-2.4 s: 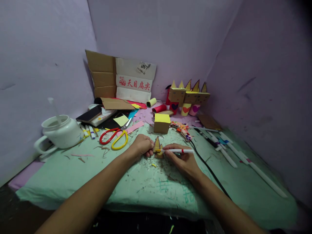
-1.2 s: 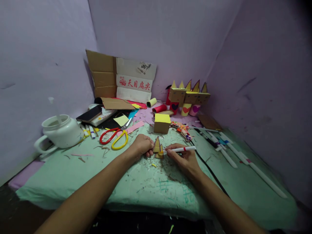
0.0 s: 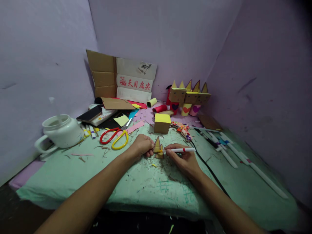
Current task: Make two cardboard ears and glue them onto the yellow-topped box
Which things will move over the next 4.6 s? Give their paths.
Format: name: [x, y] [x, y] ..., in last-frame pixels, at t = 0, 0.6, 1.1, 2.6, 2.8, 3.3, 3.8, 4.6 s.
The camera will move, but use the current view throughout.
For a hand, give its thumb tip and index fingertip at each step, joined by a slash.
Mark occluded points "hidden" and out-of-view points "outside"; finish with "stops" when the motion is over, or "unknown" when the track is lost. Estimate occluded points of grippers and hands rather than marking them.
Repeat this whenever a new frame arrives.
white marker with yellow tip: [178, 150] [178, 151] [181, 149] [180, 148] [183, 148] [181, 149] [181, 149] [185, 144]
right hand: [167, 150]/[165, 152] [167, 150]/[165, 151] [168, 148]/[166, 149] [169, 146]/[166, 144] [170, 146]/[168, 144] [168, 148]/[166, 147] [169, 148]/[166, 147] [178, 141]/[175, 134]

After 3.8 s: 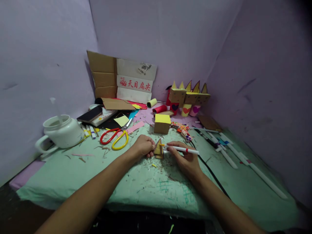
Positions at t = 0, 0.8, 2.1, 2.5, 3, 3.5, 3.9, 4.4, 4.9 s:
white marker with yellow tip: [181, 149] [185, 145] [165, 151] stops
triangular cardboard ear: [158, 148] [156, 143] [152, 135] [151, 135] [148, 132] [142, 127] [140, 124] [136, 121] [141, 122]
yellow-topped cardboard box: [162, 124] [162, 124] [162, 124] [162, 124] [163, 123] [174, 134] [143, 132] [161, 136] [161, 131]
left hand: [154, 148]/[156, 148] [152, 143]/[153, 143] [151, 132]/[147, 138] [150, 131]/[147, 137] [147, 130]/[144, 134] [141, 127]/[139, 129] [132, 121]/[129, 123] [136, 120]/[133, 121] [140, 122]/[138, 122]
right hand: [169, 148]/[166, 148] [178, 141]/[175, 134] [182, 144]/[181, 132] [184, 142]/[188, 126] [162, 129]/[167, 110] [179, 130]/[171, 124] [146, 130]/[150, 123] [161, 141]/[166, 121] [160, 138]/[166, 118]

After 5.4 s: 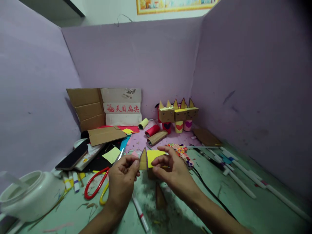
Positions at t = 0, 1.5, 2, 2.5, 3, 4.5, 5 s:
triangular cardboard ear: [143, 161] [157, 177] [141, 163] [144, 151] [146, 150] [152, 151] [141, 149]
triangular cardboard ear: [160, 197] [160, 197] [159, 195] [174, 146] [164, 149] [164, 151] [169, 147]
left hand: [141, 161]/[138, 161] [155, 184]/[153, 185] [139, 168]/[138, 170] [144, 157]/[142, 158] [146, 155]/[144, 157] [150, 157]/[149, 157] [143, 154]/[139, 155]
right hand: [154, 169]/[158, 150] [162, 180]/[165, 176] [161, 203]/[162, 198] [170, 150]/[171, 152] [166, 151]/[164, 149] [168, 152]/[165, 153] [171, 150]/[171, 151]

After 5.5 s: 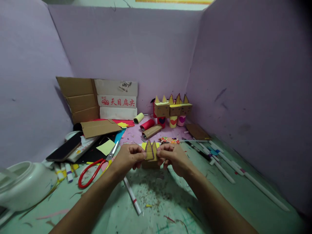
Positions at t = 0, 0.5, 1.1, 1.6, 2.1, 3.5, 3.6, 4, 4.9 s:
triangular cardboard ear: [149, 151] [150, 153] [150, 153] [153, 158] [154, 158] [154, 159] [154, 160] [150, 155] [151, 158]
triangular cardboard ear: [155, 151] [152, 153] [151, 153] [154, 157] [155, 158] [155, 158] [155, 159] [151, 155] [152, 158]
left hand: [148, 155]/[144, 159] [149, 155]/[145, 162] [150, 157]/[148, 160] [153, 160]/[154, 163] [153, 161]/[157, 166] [154, 163]/[156, 166] [153, 162]/[155, 165] [150, 158]/[147, 161] [148, 163]/[148, 161]
right hand: [156, 153]/[157, 154] [153, 153]/[154, 155] [154, 154]/[151, 153] [154, 154]/[152, 154] [154, 154]/[153, 151] [154, 153]/[152, 154] [154, 153]/[151, 152] [152, 156]/[155, 163] [155, 155]/[157, 157]

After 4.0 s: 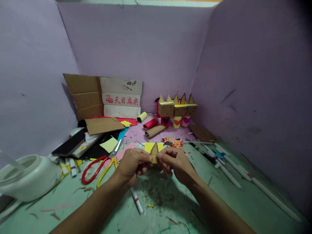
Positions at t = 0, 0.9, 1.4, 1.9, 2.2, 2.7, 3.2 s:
triangular cardboard ear: [154, 154] [155, 157] [157, 156] [158, 159] [158, 159] [154, 162] [156, 160]
triangular cardboard ear: [155, 154] [156, 157] [158, 156] [159, 159] [159, 159] [155, 162] [157, 160]
left hand: [154, 158]/[151, 161] [151, 162]/[152, 161] [155, 159]/[153, 158] [154, 162]/[151, 162] [153, 161]/[151, 161] [152, 166]/[153, 165] [156, 167]/[154, 165]
right hand: [156, 155]/[159, 163] [159, 155]/[161, 157] [163, 155]/[163, 157] [163, 161]/[166, 163] [163, 161]/[165, 162] [155, 168]/[157, 164] [155, 166]/[157, 163]

